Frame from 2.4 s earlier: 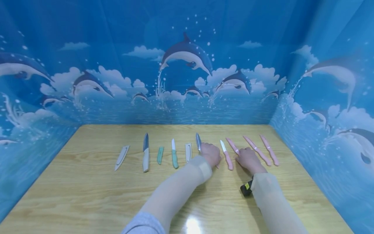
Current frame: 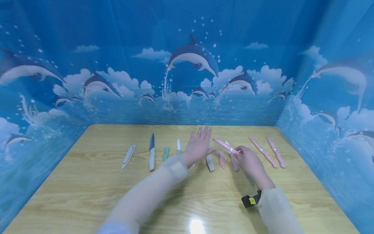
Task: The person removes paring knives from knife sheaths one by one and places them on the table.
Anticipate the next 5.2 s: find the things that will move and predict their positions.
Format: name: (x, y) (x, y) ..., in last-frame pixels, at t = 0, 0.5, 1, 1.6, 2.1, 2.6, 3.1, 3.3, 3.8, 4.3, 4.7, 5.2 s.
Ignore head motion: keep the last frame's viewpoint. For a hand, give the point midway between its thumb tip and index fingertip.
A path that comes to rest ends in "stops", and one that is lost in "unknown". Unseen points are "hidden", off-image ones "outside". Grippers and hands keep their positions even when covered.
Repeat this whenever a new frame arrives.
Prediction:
pink paring knife with white blade: (236, 152) (223, 155) (213, 162) (210, 167) (208, 170) (208, 172) stops
pink knife sheath: (223, 144) (212, 150) (202, 159) (201, 167) (198, 170) (197, 172) stops
right hand: (233, 152) (223, 156) (213, 163) (209, 168) (208, 171) (207, 175) (208, 174) stops

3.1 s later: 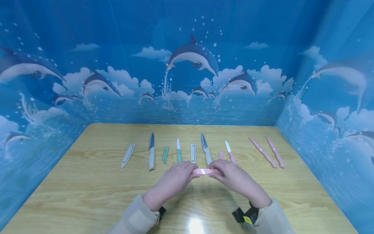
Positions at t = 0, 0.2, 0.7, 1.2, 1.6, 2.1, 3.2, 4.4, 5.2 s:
right hand: (208, 174) (208, 174) (209, 174) (209, 175) (210, 175) (211, 174) (213, 173) (215, 172) (217, 172)

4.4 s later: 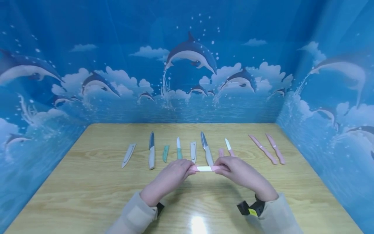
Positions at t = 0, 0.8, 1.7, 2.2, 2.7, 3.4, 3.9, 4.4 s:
pink paring knife with white blade: (212, 168) (214, 168) (243, 148) (252, 139) (256, 141) (254, 143) stops
pink knife sheath: (193, 168) (193, 168) (190, 163) (192, 166) (198, 165) (226, 156) (238, 150) (242, 152)
left hand: (196, 171) (194, 170) (191, 163) (193, 168) (200, 167) (225, 158) (237, 151) (245, 157)
right hand: (215, 171) (217, 170) (243, 149) (254, 141) (257, 143) (257, 148) stops

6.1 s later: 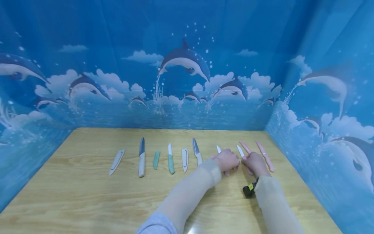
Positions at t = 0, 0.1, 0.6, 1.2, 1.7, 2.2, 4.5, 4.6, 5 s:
pink paring knife with white blade: (250, 153) (250, 153) (250, 153) (250, 153) (250, 153) (254, 156) hidden (258, 146) (255, 144)
pink knife sheath: (245, 147) (245, 147) (245, 147) (245, 147) (245, 147) (246, 148) hidden (250, 139) (245, 137)
left hand: (231, 173) (231, 173) (231, 173) (231, 171) (231, 172) (231, 171) (235, 162) (236, 157) (227, 147)
right hand: (243, 162) (243, 162) (246, 161) (250, 150) (255, 148) (256, 158) unknown

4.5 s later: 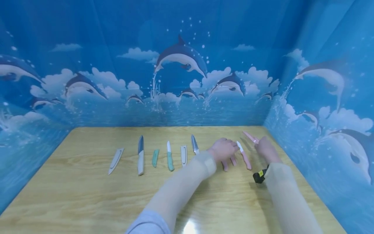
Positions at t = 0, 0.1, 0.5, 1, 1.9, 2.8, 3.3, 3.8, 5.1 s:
pink paring knife with white blade: hidden (256, 141) (253, 140) (240, 140) (215, 155) (208, 166) (202, 171) (199, 176) (198, 176)
pink knife sheath: hidden (248, 135) (244, 133) (229, 131) (201, 147) (192, 161) (190, 169) (190, 175) (189, 176)
left hand: (234, 158) (234, 153) (226, 143) (207, 136) (183, 154) (184, 161) (189, 164) (194, 171) (192, 178)

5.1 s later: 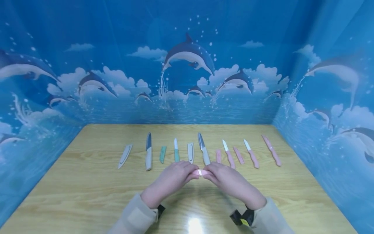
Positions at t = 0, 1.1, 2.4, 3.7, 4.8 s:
right hand: (202, 175) (205, 175) (207, 175) (209, 175) (210, 175)

